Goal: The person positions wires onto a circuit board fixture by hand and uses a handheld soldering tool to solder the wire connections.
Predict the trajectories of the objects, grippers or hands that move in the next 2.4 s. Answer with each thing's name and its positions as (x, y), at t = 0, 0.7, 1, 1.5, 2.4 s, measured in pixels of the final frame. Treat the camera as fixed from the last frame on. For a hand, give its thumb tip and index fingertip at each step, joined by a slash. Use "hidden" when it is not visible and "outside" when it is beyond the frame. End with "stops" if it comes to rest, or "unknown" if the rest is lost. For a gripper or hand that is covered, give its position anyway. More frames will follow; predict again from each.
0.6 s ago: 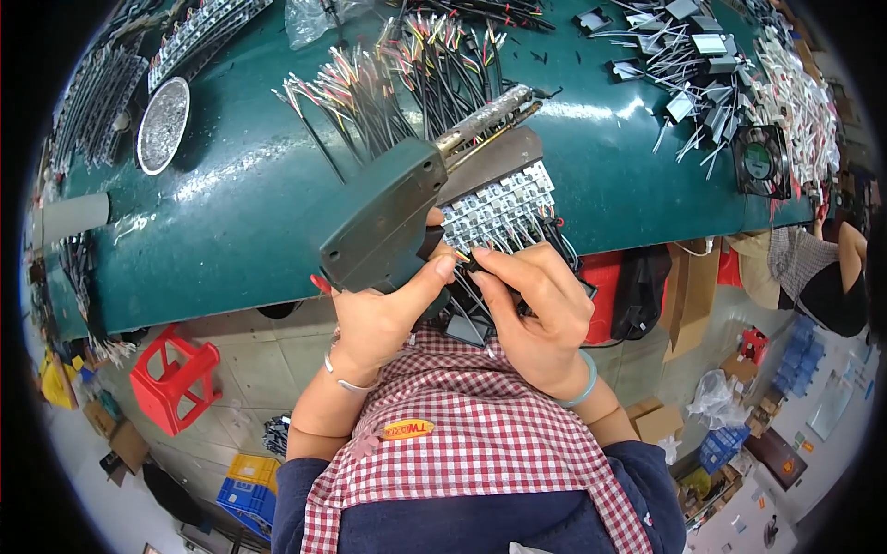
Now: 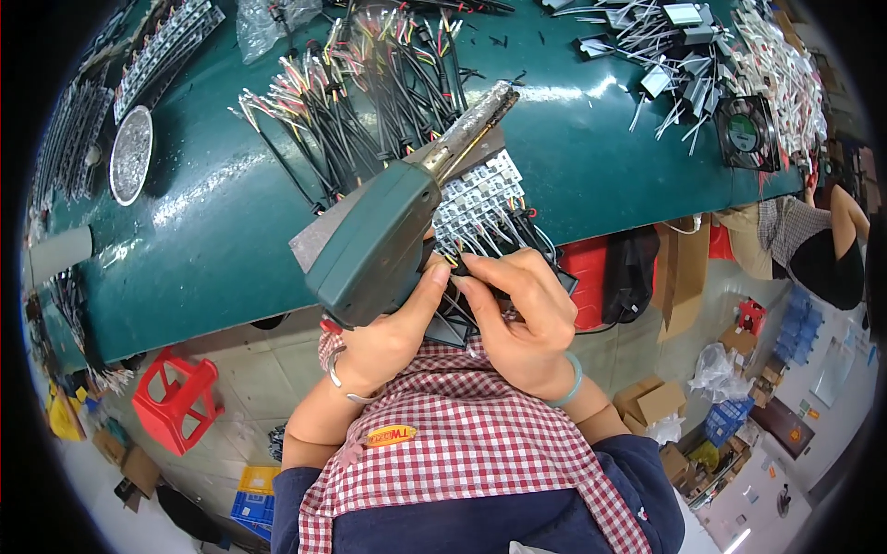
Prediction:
dark green soldering gun: (391, 222) (365, 311) (373, 320) (380, 322) (382, 329)
black cable with colored wire ends: (459, 267) (504, 235) stops
left hand: (443, 272)/(418, 222) (383, 339)/(371, 313) (383, 346)/(377, 324) (383, 347)/(381, 327) (384, 348)/(374, 324)
right hand: (463, 279)/(472, 257) (495, 240)/(507, 225) (493, 240)/(505, 226) unknown

